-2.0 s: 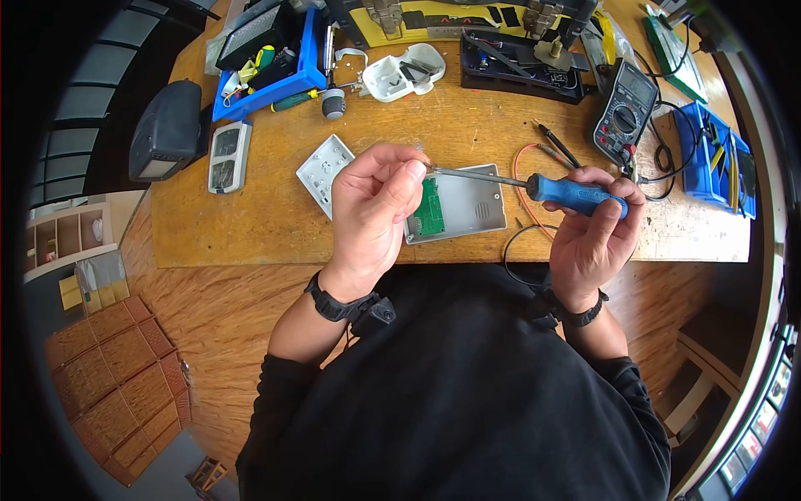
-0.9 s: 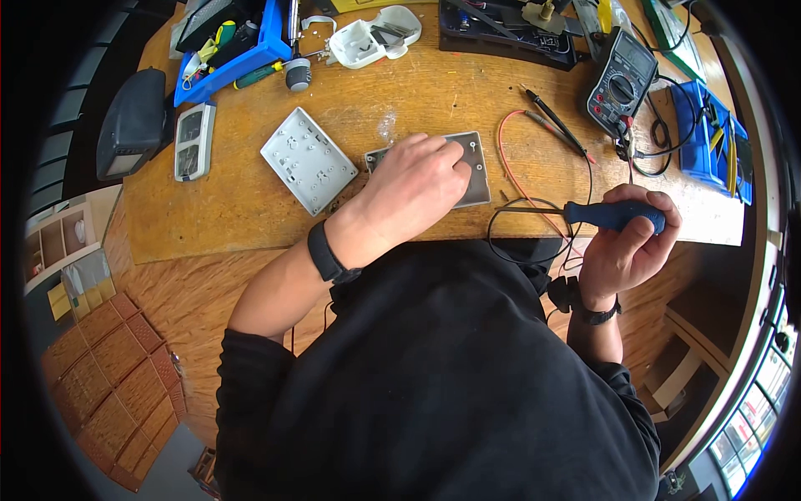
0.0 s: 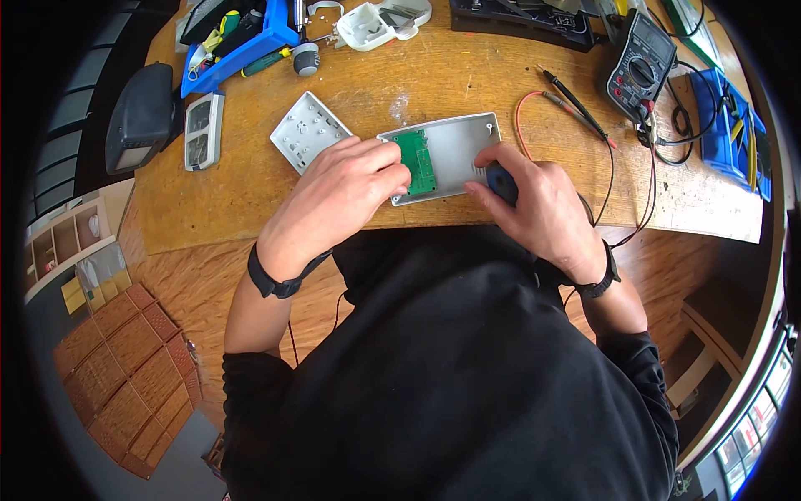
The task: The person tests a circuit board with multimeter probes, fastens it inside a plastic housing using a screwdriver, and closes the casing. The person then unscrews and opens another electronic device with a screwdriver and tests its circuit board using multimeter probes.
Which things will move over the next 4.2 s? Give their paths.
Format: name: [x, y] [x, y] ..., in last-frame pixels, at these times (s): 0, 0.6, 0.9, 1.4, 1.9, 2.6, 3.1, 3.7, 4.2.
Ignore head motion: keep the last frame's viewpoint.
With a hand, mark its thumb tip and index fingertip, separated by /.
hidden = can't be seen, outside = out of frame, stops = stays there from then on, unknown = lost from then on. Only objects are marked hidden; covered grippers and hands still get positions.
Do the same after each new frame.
blue-handled screwdriver: [502, 183] [502, 185] [502, 183] [501, 183] [520, 182] [489, 172] [467, 179] stops
left hand: [397, 190]/[391, 183] [403, 194]/[397, 192] [404, 192]/[397, 193] [407, 196]/[398, 194] [405, 192]/[401, 180] [430, 191]/[412, 166] stops
right hand: [471, 190]/[487, 168] [475, 186]/[495, 171] [475, 184]/[497, 170] [474, 184]/[493, 167] [481, 178]/[506, 159] [493, 186]/[515, 128] [470, 191]/[484, 135] [467, 186]/[482, 131] [465, 186]/[479, 130]

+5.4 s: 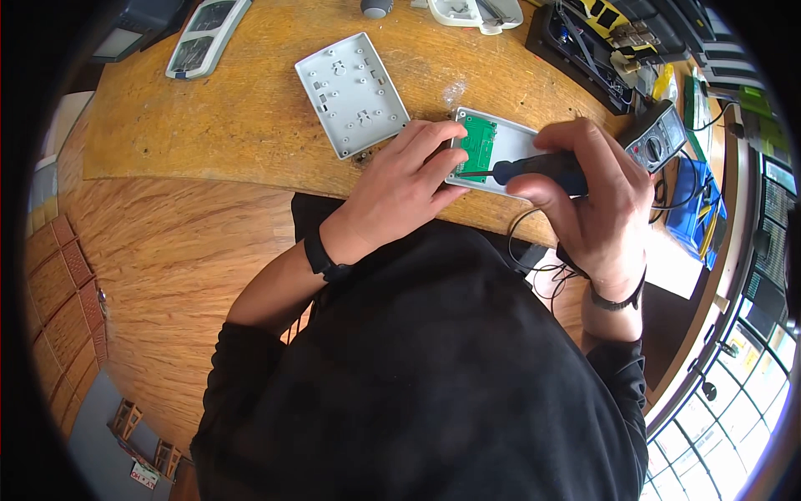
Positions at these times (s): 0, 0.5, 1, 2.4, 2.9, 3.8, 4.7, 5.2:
blue-handled screwdriver: [531, 172] [524, 160] [528, 175] [511, 153] [483, 163] [508, 171] [506, 176] [499, 202]
grey plastic housing with green circuit board: hidden [501, 151] [501, 153] [500, 150] [481, 155] [496, 153] [504, 153] [504, 148]
right hand: [515, 182]/[537, 129] [529, 166]/[525, 113] [521, 191]/[531, 143] [507, 167]/[514, 120] [479, 177]/[454, 124] [487, 202]/[501, 144] [496, 213]/[494, 144] [496, 228]/[484, 170]

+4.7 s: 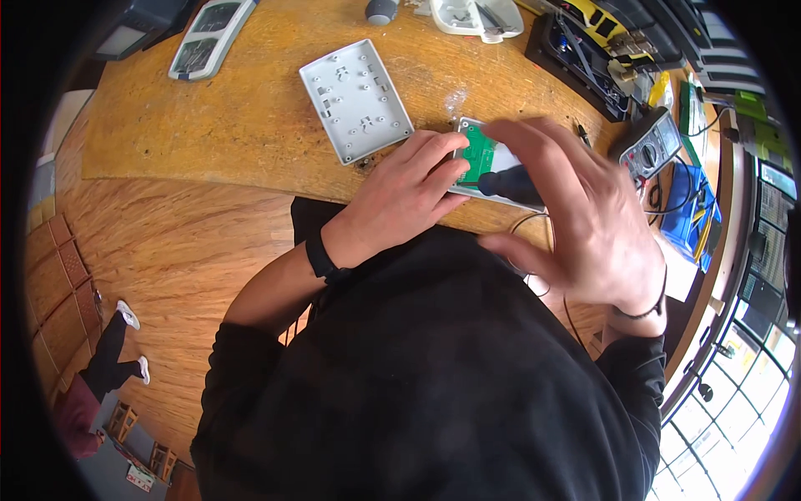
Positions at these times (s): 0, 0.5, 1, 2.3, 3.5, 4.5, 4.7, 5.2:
blue-handled screwdriver: [508, 184] [502, 210] [519, 229] [577, 213] [569, 213] stops
left hand: [461, 196]/[462, 166] [459, 198]/[461, 166] [466, 195]/[473, 162] [464, 9]/[463, 6] [449, 2]/[453, 3] outside outside [442, 6]/[447, 7]
right hand: [498, 220]/[497, 154] [498, 234]/[488, 179] [501, 253]/[496, 205] [626, 197]/[611, 190] [619, 195]/[603, 191] stops

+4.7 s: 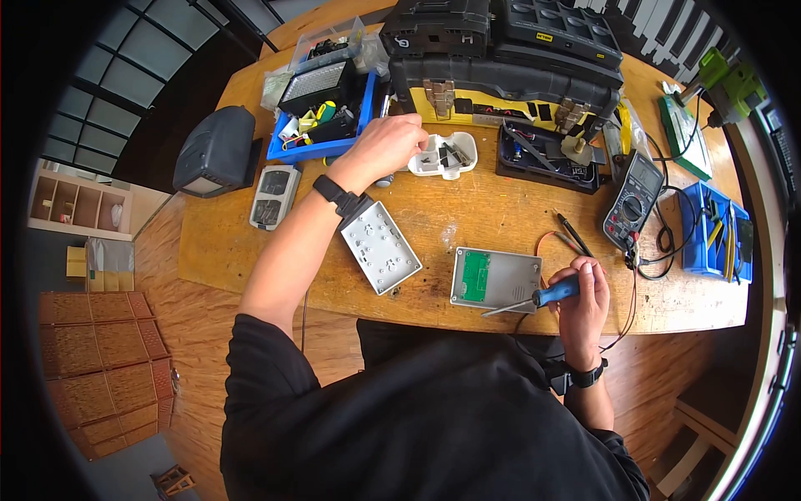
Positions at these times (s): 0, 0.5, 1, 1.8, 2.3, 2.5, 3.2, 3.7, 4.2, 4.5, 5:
blue-handled screwdriver: [548, 296] [548, 298] [546, 299] [540, 303] [563, 297] [598, 320] [529, 325] hidden hidden hidden hidden
small screw: hidden hidden hidden hidden [457, 186] [479, 247] hidden hidden hidden hidden hidden
left hand: [418, 149]/[418, 148] [422, 156]/[426, 155] [420, 152]/[422, 152] [423, 151]/[422, 152] [448, 188]/[451, 182] [468, 246]/[472, 238] [476, 299]/[503, 291] [491, 302]/[507, 298] [488, 303]/[493, 299] [483, 300]/[492, 295] [477, 299]/[485, 298]
right hand: [589, 262]/[574, 264] [590, 264]/[575, 267] [587, 265]/[572, 268] [579, 268]/[565, 270] [606, 270]/[601, 268] [602, 281]/[603, 273] [514, 319]/[524, 314] [518, 314]/[525, 315] stops

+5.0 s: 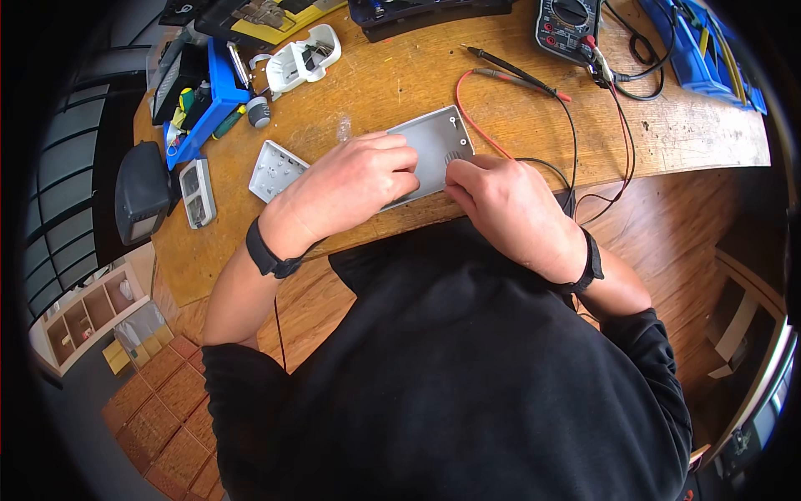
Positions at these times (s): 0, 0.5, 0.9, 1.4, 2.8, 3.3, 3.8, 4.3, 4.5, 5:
grey plastic housing with green circuit board: [421, 157] [421, 157] [421, 157] [422, 157] [404, 162] stops
right hand: [462, 190]/[469, 187] [462, 190]/[469, 187] [462, 191]/[469, 187] [461, 190]/[469, 186] [397, 195]/[395, 142] [381, 169]/[377, 128] [382, 171]/[372, 129] [374, 187]/[363, 149] [372, 192]/[356, 154] [378, 190]/[355, 156]

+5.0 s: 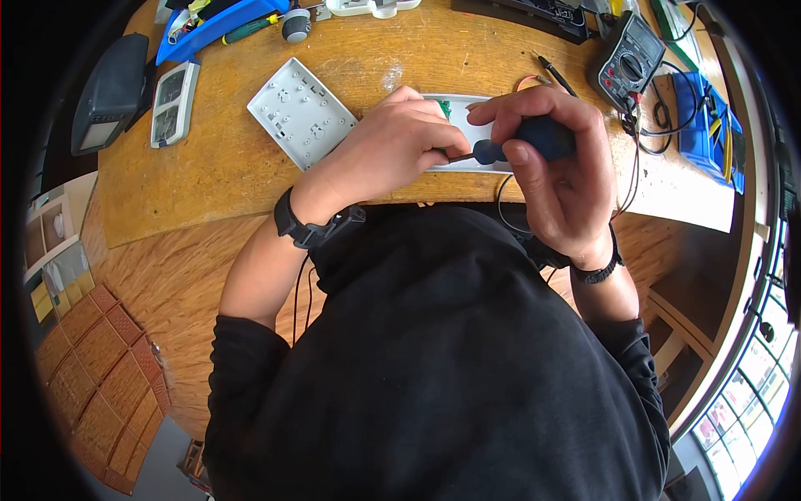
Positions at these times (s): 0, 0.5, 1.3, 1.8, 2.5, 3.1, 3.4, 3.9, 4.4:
blue-handled screwdriver: [506, 148] [513, 149] [513, 154] [512, 155] [512, 160] [517, 169] [507, 173] stops
right hand: [492, 146]/[507, 102] [520, 138]/[522, 91] [514, 143]/[525, 101] [510, 146]/[522, 109] [514, 152]/[526, 122] [531, 176]/[525, 152] [539, 192]/[531, 188] [525, 181]/[520, 183] [513, 182]/[527, 164]

